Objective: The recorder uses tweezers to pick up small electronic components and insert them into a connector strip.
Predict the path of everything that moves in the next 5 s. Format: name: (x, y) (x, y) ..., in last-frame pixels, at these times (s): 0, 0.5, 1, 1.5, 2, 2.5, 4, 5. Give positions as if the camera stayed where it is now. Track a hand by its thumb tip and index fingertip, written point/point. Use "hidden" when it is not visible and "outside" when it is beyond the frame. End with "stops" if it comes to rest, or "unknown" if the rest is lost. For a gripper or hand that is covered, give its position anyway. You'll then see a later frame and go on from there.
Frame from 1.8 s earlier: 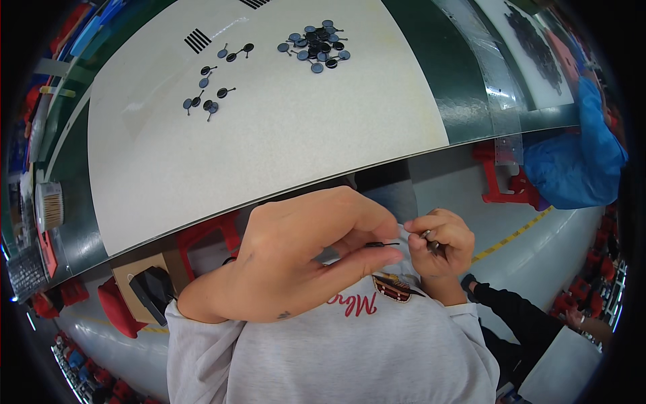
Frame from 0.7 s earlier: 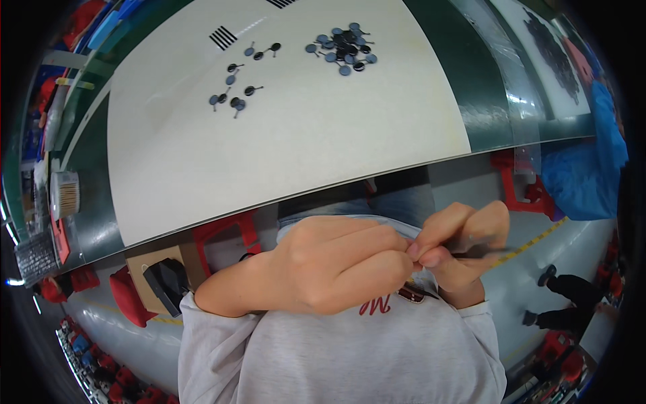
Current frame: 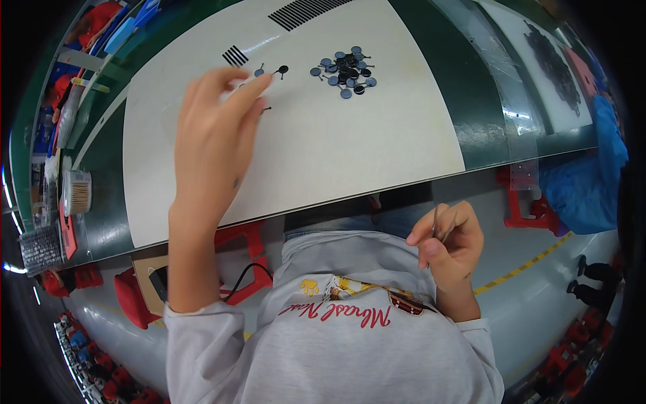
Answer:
metal tweezers: (435, 230) (436, 228) (423, 238) (380, 228) (375, 229) (366, 220) (405, 225) (386, 210)
small black disc component with stem: (315, 72) (313, 95) (324, 140) (339, 203) (340, 205) hidden hidden hidden
left hand: (256, 98)/(260, 84) (308, 97)/(308, 93) (364, 192)/(363, 174) (332, 212)/(331, 198) (334, 210)/(331, 199) (320, 202)/(322, 198) (347, 244)/(352, 236) (334, 215)/(338, 211)
right hand: (427, 241)/(441, 234) (431, 235)/(443, 233) (409, 232)/(423, 226) (368, 245)/(386, 236) (364, 246)/(383, 237) (363, 244)/(379, 235) (393, 216)/(389, 203) (388, 211)/(386, 205)

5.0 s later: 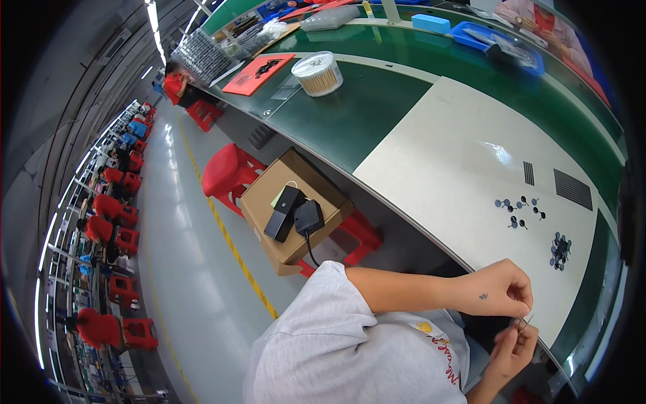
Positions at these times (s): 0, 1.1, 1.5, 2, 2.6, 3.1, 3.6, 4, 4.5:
metal tweezers: (519, 331) (536, 326) (546, 331) (524, 337) (511, 351) (514, 347) (512, 339) (510, 329) (529, 362)
left hand: (526, 311)/(522, 311) (547, 314)/(544, 312) (554, 310)/(552, 308) (528, 237)/(531, 229) (554, 251)/(558, 242) (540, 250)/(542, 244) (541, 250)/(543, 245) (537, 254)/(542, 251) (536, 282)/(536, 282)
right hand: (521, 332)/(520, 329) (539, 329)/(540, 325) (546, 317)/(551, 323) (521, 335)/(522, 331) (506, 350)/(511, 348) (507, 343)/(514, 343) (507, 339)/(514, 337) (504, 333)/(511, 328) unknown

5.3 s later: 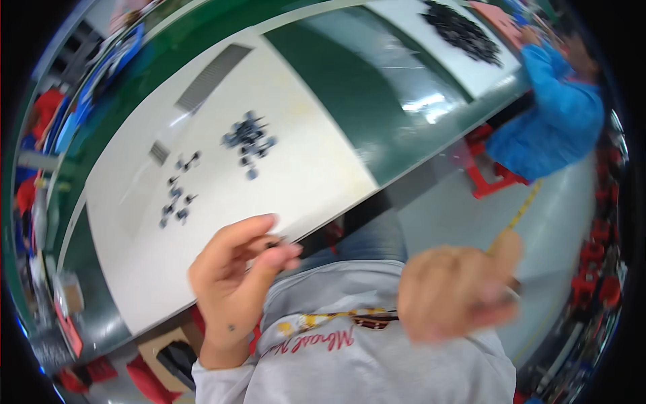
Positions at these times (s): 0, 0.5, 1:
metal tweezers: (505, 293) (352, 261) (351, 255)
small black disc component with stem: (274, 244) (324, 240) (322, 238)
left hand: (278, 249)/(275, 225) (309, 250)/(308, 243) (306, 245)/(307, 238)
right hand: (477, 316)/(481, 298) (344, 272)/(349, 259) (347, 265)/(347, 263)

